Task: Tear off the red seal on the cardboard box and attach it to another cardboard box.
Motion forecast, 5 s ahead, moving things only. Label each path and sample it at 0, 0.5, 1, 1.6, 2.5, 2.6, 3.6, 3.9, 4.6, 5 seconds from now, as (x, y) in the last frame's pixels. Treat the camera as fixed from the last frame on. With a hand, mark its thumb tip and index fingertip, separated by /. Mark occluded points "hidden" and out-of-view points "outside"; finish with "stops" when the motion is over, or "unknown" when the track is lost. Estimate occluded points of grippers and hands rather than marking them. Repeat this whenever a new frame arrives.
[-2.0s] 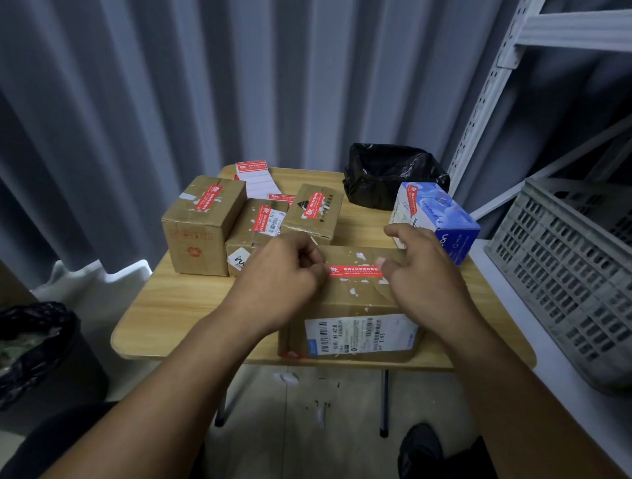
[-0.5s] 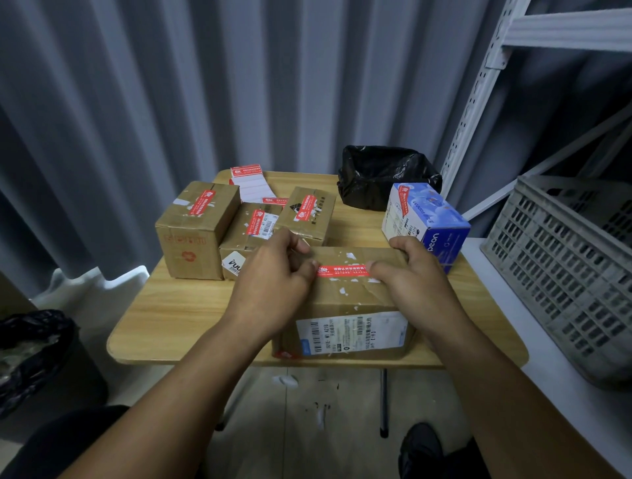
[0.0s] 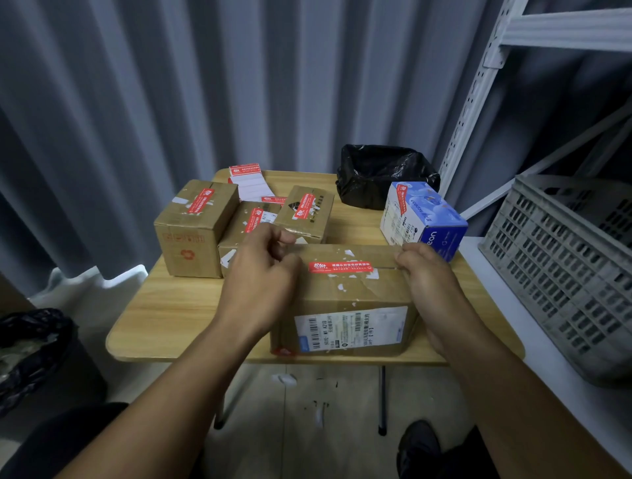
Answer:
large cardboard box with white shipping label: (344, 301) (346, 300) (353, 291) (349, 297) (345, 294) stops
red seal sticker: (283, 352) (285, 354) (297, 338) (317, 312) (317, 309) (316, 309) (295, 295) (305, 305) (310, 305) (312, 303)
left hand: (293, 252)/(295, 240) (317, 318)/(309, 250) (315, 256)/(305, 252) (291, 265)/(302, 268) (299, 289)/(301, 265) (299, 287)/(303, 263) (284, 277)/(303, 263) (286, 277)/(301, 265) (286, 278)/(303, 265) (285, 276)/(297, 258)
right hand: (398, 251)/(399, 242) (376, 271)/(391, 250) (380, 257)/(389, 246) (382, 256)/(402, 243) (367, 249)/(383, 236) (366, 250)/(383, 236) (288, 301)/(284, 291) (291, 286)/(291, 292) (292, 281)/(292, 288) (303, 278)/(289, 257)

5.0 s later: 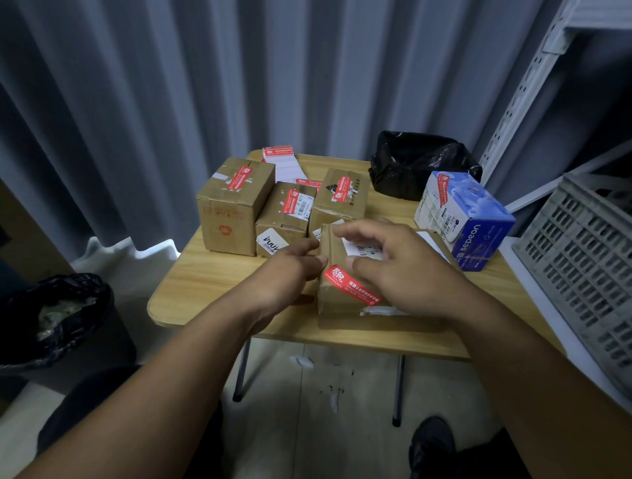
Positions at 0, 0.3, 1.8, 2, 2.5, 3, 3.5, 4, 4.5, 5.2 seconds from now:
large cardboard box with white shipping label: (389, 278) (389, 278) (393, 280) (393, 280) (394, 281) (400, 292) (412, 299) (415, 304) (412, 293) (405, 286)
red seal sticker: (352, 285) (341, 281) (344, 291) (346, 293) (361, 294) (362, 266) (392, 317) (391, 307) (372, 259) (377, 228)
left hand: (324, 257)/(336, 240) (324, 258)/(337, 242) (324, 258)/(344, 238) (325, 258)/(346, 239) (326, 296)/(347, 238) (333, 272)/(352, 247) (351, 324)/(367, 244) (375, 331)/(366, 244) (358, 273)/(362, 246) (350, 253)/(362, 243)
right hand: (344, 260)/(331, 238) (339, 286)/(342, 280) (346, 296)/(352, 294) (348, 299)/(351, 296) (364, 310)/(355, 259) (368, 263)/(354, 249) (390, 253)/(371, 251) (388, 287)/(374, 279) (365, 248)/(357, 242) (372, 220)/(368, 214)

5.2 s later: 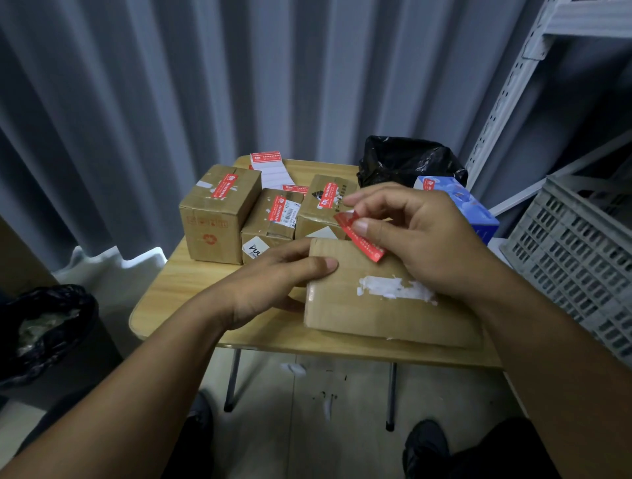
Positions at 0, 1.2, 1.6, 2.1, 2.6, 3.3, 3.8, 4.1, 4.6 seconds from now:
large cardboard box with white shipping label: (390, 294) (376, 297) stops
red seal sticker: (359, 237) (374, 231) (376, 241) (370, 233) (373, 233) (381, 254) (381, 258) stops
left hand: (334, 262)/(347, 252) (339, 216)/(331, 203) (358, 221)/(358, 216) (348, 208)/(344, 209) (348, 223)/(348, 227) (355, 237)/(352, 250) (363, 248)/(353, 255) stops
right hand: (355, 229)/(350, 224) (373, 238)/(368, 216) (371, 244)/(363, 223) (381, 250)/(365, 203) (399, 237)/(396, 204) (399, 254)/(405, 235) (396, 262)/(400, 240) (395, 264)/(401, 242) (396, 267)/(401, 245)

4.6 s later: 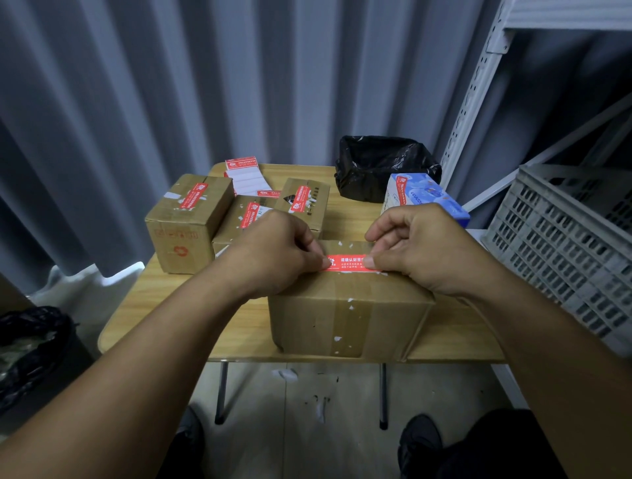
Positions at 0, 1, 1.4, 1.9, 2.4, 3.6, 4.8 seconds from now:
left hand: (330, 255)/(324, 261) (327, 256)/(319, 260) (327, 257)/(320, 262) (326, 256)/(319, 262) (328, 257)/(322, 261) (328, 257)/(321, 260) (293, 256)/(311, 240)
right hand: (366, 268)/(369, 245) (387, 252)/(374, 241) (354, 289)/(344, 279) (373, 273)/(371, 268) (348, 289)/(352, 268) (366, 294)/(379, 269) (298, 325)/(328, 265)

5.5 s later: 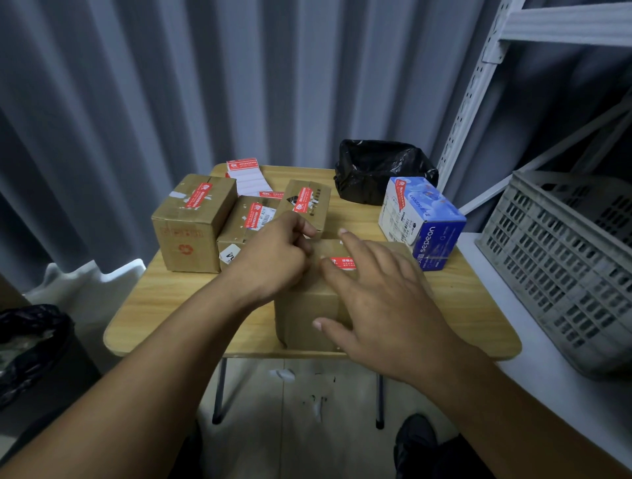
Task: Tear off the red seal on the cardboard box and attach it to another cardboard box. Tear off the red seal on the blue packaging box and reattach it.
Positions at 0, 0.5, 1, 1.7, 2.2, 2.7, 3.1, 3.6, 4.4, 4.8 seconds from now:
large cardboard box with white shipping label: (352, 296) (352, 296) (347, 296) (388, 307) (394, 288) (364, 241) (352, 219) (352, 212) (364, 214) (364, 214)
red seal sticker: (345, 263) (346, 263) (353, 263) (398, 271) (395, 256) (368, 215) (358, 199) (353, 194) (358, 196) (358, 196)
blue and white packaging box: (422, 222) (422, 222) (422, 222) (422, 222) (422, 222) (422, 222) (422, 222) (422, 222) (423, 227) (433, 250)
left hand: (296, 259)/(316, 238) (299, 252)/(317, 240) (310, 248)/(330, 247) (312, 242)/(311, 233) (326, 261)/(316, 244) (305, 246)/(301, 207) (310, 240)/(304, 212) (313, 237)/(302, 205) (336, 231)/(330, 205) (351, 238)/(342, 210)
right hand: (320, 324)/(330, 269) (331, 317)/(335, 251) (358, 311)/(375, 216) (398, 324)/(406, 255) (367, 302)/(396, 259) (358, 267)/(368, 222) (354, 244)/(361, 206) (353, 241)/(357, 194) (415, 236)/(447, 209) (407, 251)/(449, 223)

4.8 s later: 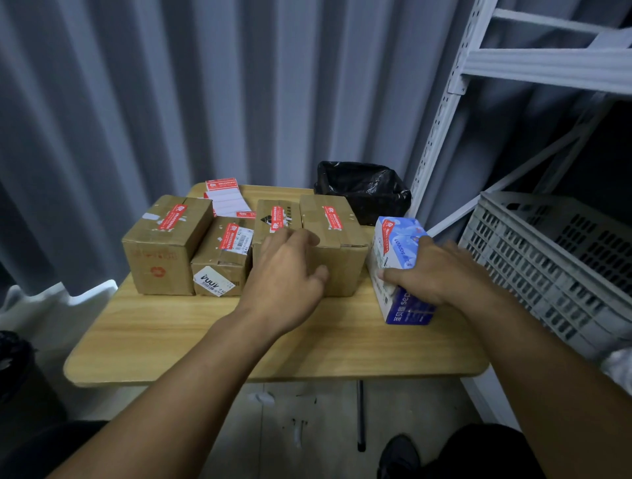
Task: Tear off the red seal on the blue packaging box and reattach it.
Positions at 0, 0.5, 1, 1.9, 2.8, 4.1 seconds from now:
blue and white packaging box: (403, 271) (415, 307) (390, 317) (335, 302) (343, 297) (334, 267)
left hand: (322, 260)/(315, 232) (339, 269)/(329, 236) (332, 295)/(327, 249) (313, 315)/(307, 253) (320, 310)/(290, 250) (296, 243)/(305, 305)
right hand: (379, 271)/(419, 243) (410, 320)/(428, 273) (421, 341)/(394, 272) (350, 317)/(333, 244) (359, 295)/(363, 205) (338, 249)/(354, 223)

